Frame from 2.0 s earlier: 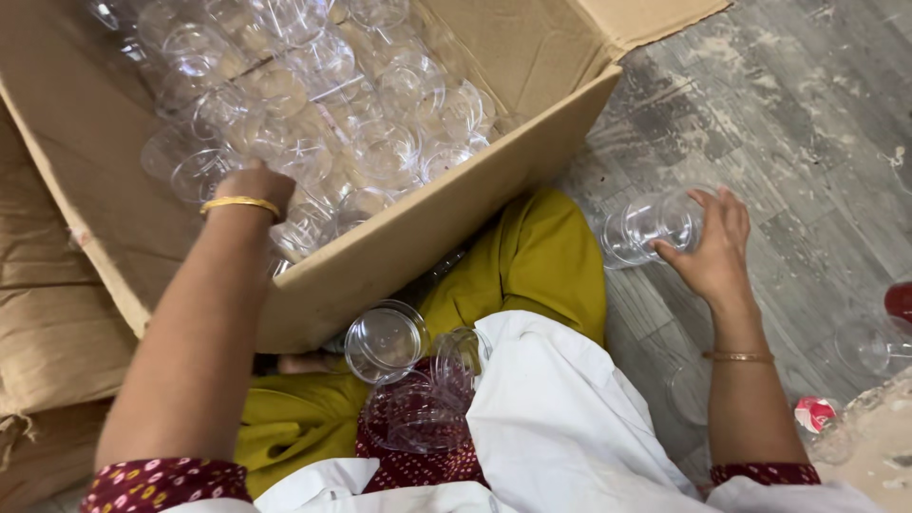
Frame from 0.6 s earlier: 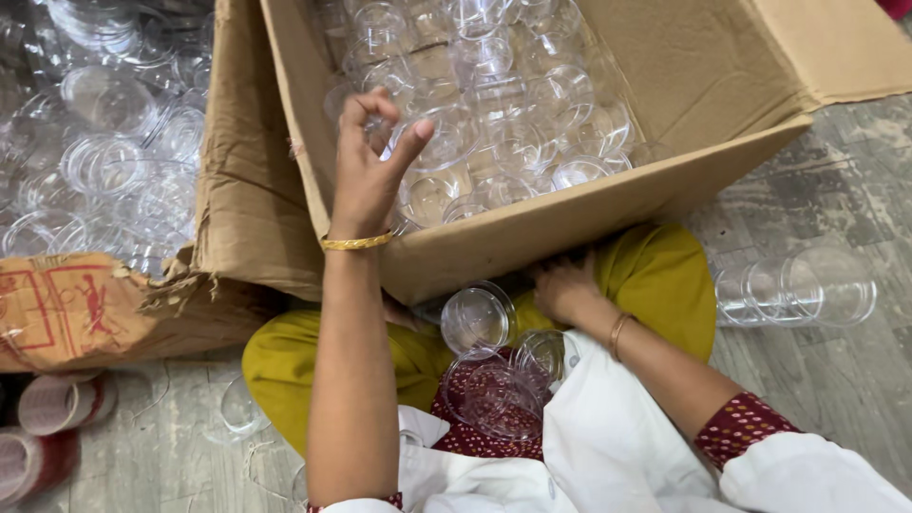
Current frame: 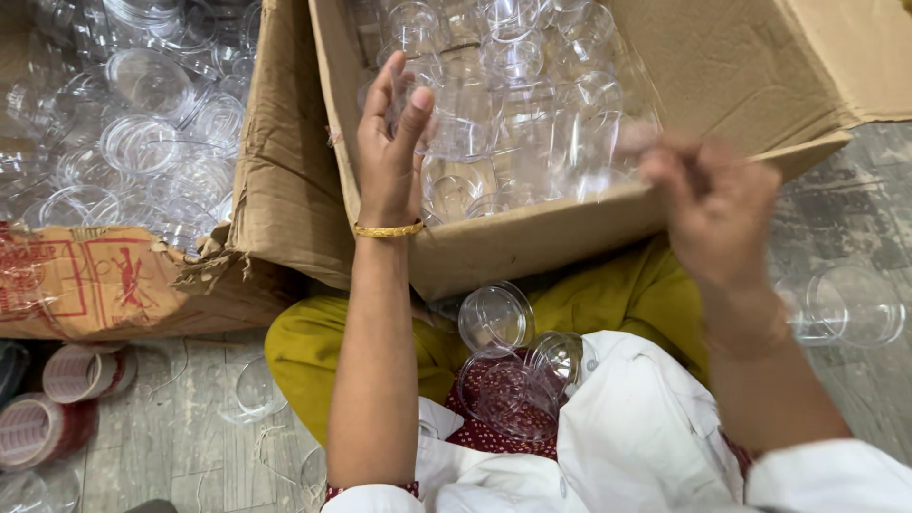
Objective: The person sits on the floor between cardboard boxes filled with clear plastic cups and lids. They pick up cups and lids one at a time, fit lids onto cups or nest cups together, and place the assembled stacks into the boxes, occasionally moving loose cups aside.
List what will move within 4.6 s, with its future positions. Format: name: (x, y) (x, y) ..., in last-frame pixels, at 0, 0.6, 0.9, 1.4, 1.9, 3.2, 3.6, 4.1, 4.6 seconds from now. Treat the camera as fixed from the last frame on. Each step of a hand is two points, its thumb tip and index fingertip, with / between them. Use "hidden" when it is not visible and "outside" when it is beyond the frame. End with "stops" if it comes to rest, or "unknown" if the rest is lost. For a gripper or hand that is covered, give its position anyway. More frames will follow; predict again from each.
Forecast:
stack of clear lidded cups: (801, 308) (801, 308) (801, 308) (801, 308) (801, 308) (801, 308) (801, 308) (738, 333) (783, 270)
clear lidded plastic cup: (851, 304) (851, 304) (851, 304) (851, 304) (851, 304) (851, 304) (851, 304) (818, 330) (857, 262)
clear plastic cup: (453, 121) (443, 134) (446, 140) (431, 158) (424, 149) (841, 312) (840, 312) (861, 337) (889, 288)
clear round plastic lid: (598, 154) (489, 138) (487, 140) (456, 154) (455, 145) (862, 311) (859, 311) (879, 338) (907, 290)
left hand: (420, 99)/(396, 55) (416, 115)/(409, 80) (434, 119)/(411, 88) (413, 125)/(413, 112) (423, 136)/(417, 102) (379, 151)/(387, 123) (375, 151)/(384, 124) (378, 163)/(389, 138) (364, 198)/(374, 171)
right hand: (645, 152)/(634, 137) (485, 179)/(504, 148) (477, 190)/(505, 72) (454, 208)/(454, 102) (448, 193)/(456, 101) (802, 334)/(905, 275) (805, 336)/outside (710, 366)/(756, 379) (746, 281)/(773, 296)

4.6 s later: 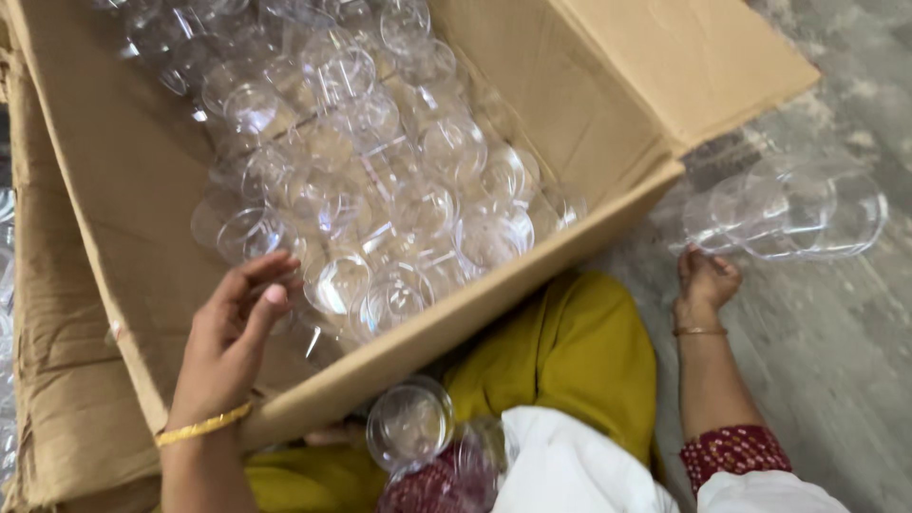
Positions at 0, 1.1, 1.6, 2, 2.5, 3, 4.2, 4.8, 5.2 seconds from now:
clear plastic cup: hidden hidden hidden hidden hidden (308, 226) (335, 218) (340, 229) (339, 233)
clear round plastic lid: (410, 423) (410, 423) (410, 423) (410, 423) (396, 436) (403, 423) (343, 241) (354, 236) (355, 237)
left hand: (280, 292)/(284, 257) (323, 302)/(319, 280) (312, 304)/(305, 285) (335, 280)/(328, 260) (344, 250)/(340, 237) (309, 233)/(302, 234) (320, 219)/(293, 162) (333, 206)/(313, 158) (336, 213)/(319, 166)
right hand: (694, 237)/(723, 243) (828, 299)/(828, 311) (818, 175)/(800, 180) (629, 304)/(630, 286) (447, 407)/(431, 361) (447, 410)/(431, 352) (392, 280)/(363, 145) (385, 284)/(352, 154) (386, 293)/(352, 164)

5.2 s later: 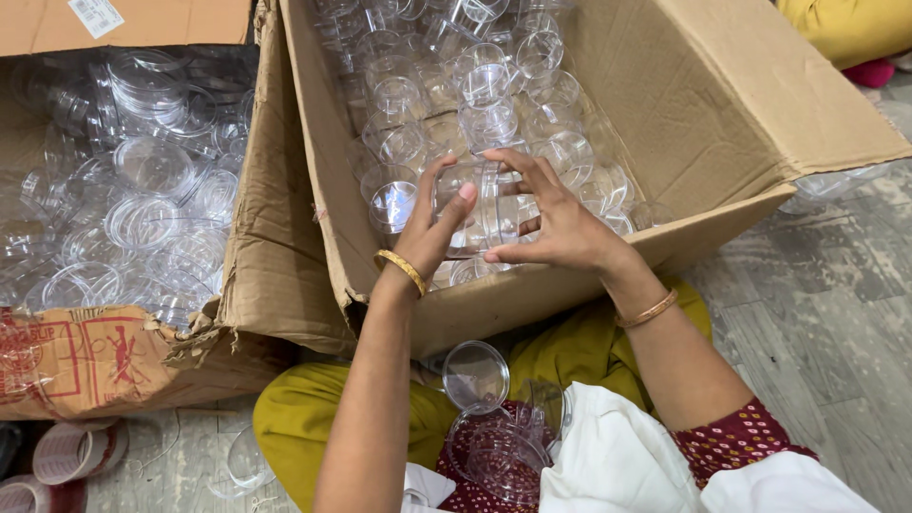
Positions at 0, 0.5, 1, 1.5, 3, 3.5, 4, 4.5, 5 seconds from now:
clear plastic cup: (466, 205) (610, 198) (744, 472) (886, 211) hidden hidden hidden hidden hidden
clear round plastic lid: (493, 204) (654, 206) (756, 474) (894, 204) hidden hidden hidden hidden hidden
clear plastic cup: hidden hidden hidden hidden (476, 271) (449, 218) (475, 221) (460, 195) (464, 201)
clear round plastic lid: hidden hidden hidden hidden (471, 383) (504, 352) (534, 182) (495, 189) (485, 199)
left hand: (469, 189)/(453, 154) (461, 193)/(437, 146) (457, 212)/(447, 167) (455, 216)/(445, 175) (468, 268)/(458, 263) (444, 199)/(446, 191) (478, 224)/(459, 196) (424, 170)/(432, 158) (438, 166)/(452, 159)
right hand: (490, 264)/(491, 154) (591, 263)/(693, 157) (730, 504)/(748, 453) (745, 307)/(781, 263) (487, 373)/(484, 356) (526, 352)/(511, 330) (531, 189)/(544, 162) (496, 239)/(514, 146) (493, 247)/(504, 147)

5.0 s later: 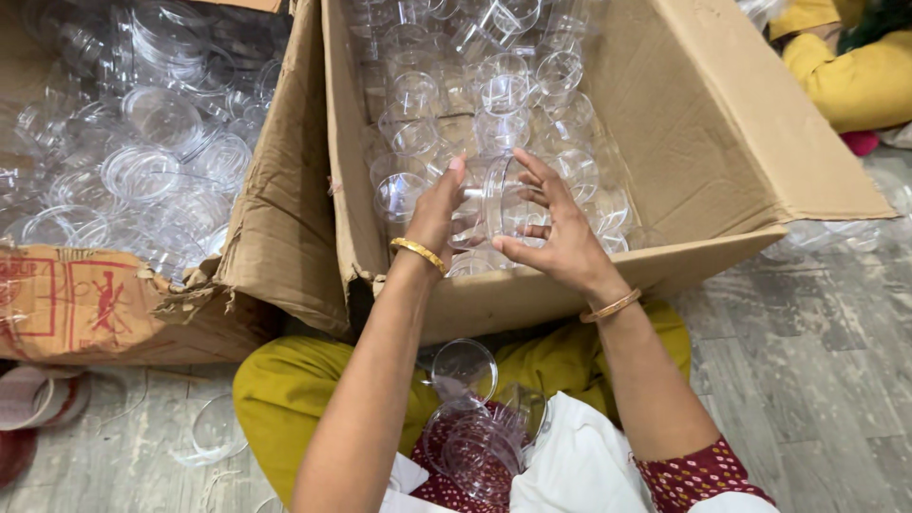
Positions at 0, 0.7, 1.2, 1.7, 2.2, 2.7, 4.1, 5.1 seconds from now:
clear plastic cup: (476, 200) (481, 203) (493, 206) (777, 497) (850, 367) outside hidden hidden
clear round plastic lid: (500, 198) (507, 204) (519, 202) (786, 492) (848, 385) outside hidden hidden
clear plastic cup: hidden hidden hidden hidden hidden hidden (463, 231) (459, 184)
clear round plastic lid: hidden hidden hidden hidden hidden hidden (509, 386) (506, 187)
left hand: (453, 163)/(465, 159) (456, 161)/(478, 155) (471, 163)/(485, 160) (462, 183)/(460, 168) (455, 186)/(461, 180) (484, 203)/(486, 197) (449, 240)/(450, 228) (449, 171)/(434, 142)
right hand: (497, 247)/(521, 153) (500, 249)/(530, 154) (505, 230)/(523, 151) (747, 447)/(831, 476) (737, 345)/(738, 334) (549, 366)/(556, 335) (535, 427)/(514, 383) (503, 222)/(531, 141)

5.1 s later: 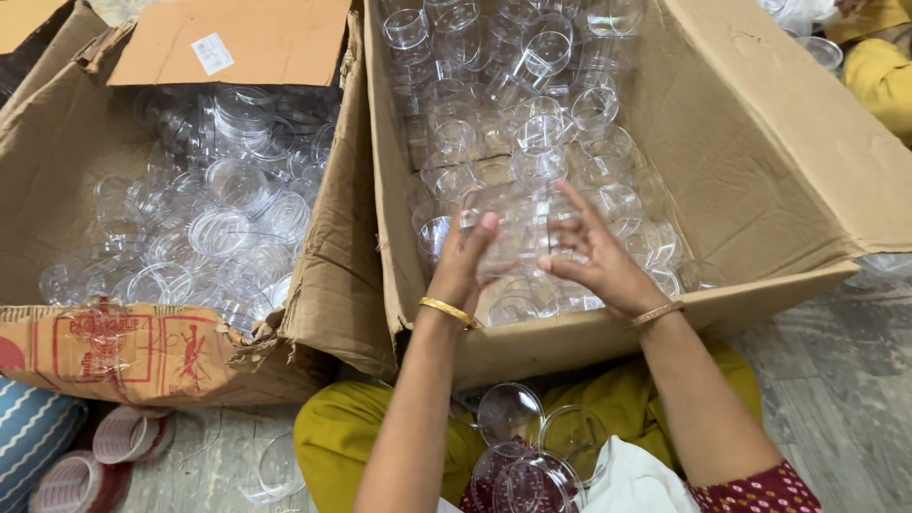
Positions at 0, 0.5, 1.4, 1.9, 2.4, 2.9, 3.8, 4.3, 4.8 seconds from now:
clear plastic cup: (499, 228) (502, 238) (505, 241) (515, 233) (837, 510) outside hidden hidden hidden
clear round plastic lid: (546, 228) (540, 232) (534, 241) (543, 228) (849, 505) outside hidden hidden hidden
clear round plastic lid: hidden hidden hidden hidden hidden hidden (503, 415) (543, 448) (605, 394)
left hand: (489, 219)/(474, 189) (466, 207)/(474, 213) (479, 211)/(492, 219) (487, 211)/(497, 210) (505, 237)/(495, 212) (506, 247)/(498, 224) (499, 295)/(496, 270) (482, 285)/(492, 273) (501, 256)/(490, 266)
right hand: (545, 263)/(568, 181) (542, 265)/(565, 178) (535, 287)/(540, 203) (533, 268)/(546, 189) (791, 500)/(857, 478) (857, 379)/(898, 382) (513, 477)/(509, 419) (567, 452)/(546, 426) (672, 386)/(603, 378)

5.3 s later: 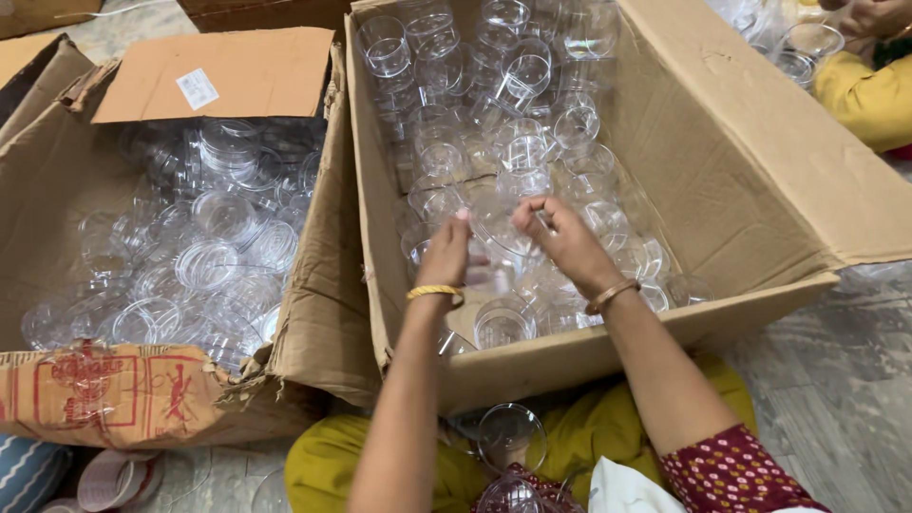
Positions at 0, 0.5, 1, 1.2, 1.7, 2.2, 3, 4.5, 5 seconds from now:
clear plastic cup: (482, 256) (491, 255) (492, 253) (493, 254) (494, 243) (493, 244) (497, 248) (507, 264) (505, 285)
clear round plastic lid: (513, 221) (527, 239) (528, 200) (523, 218) (531, 206) (531, 215) (532, 240) (514, 246) (516, 263)
left hand: (463, 217)/(468, 221) (515, 279)/(489, 216) (512, 262)/(490, 200) (515, 259)/(497, 200) (520, 267)/(483, 200) (519, 271)/(490, 201) (517, 278)/(501, 202) (527, 270)/(501, 201) (514, 260)/(501, 197)
right hand: (516, 217)/(516, 214) (518, 261)/(512, 200) (550, 221)/(543, 171) (533, 242)/(519, 189) (540, 223)/(531, 197) (530, 254)/(539, 194) (532, 281)/(520, 216) (535, 246)/(514, 207) (532, 303)/(502, 225)

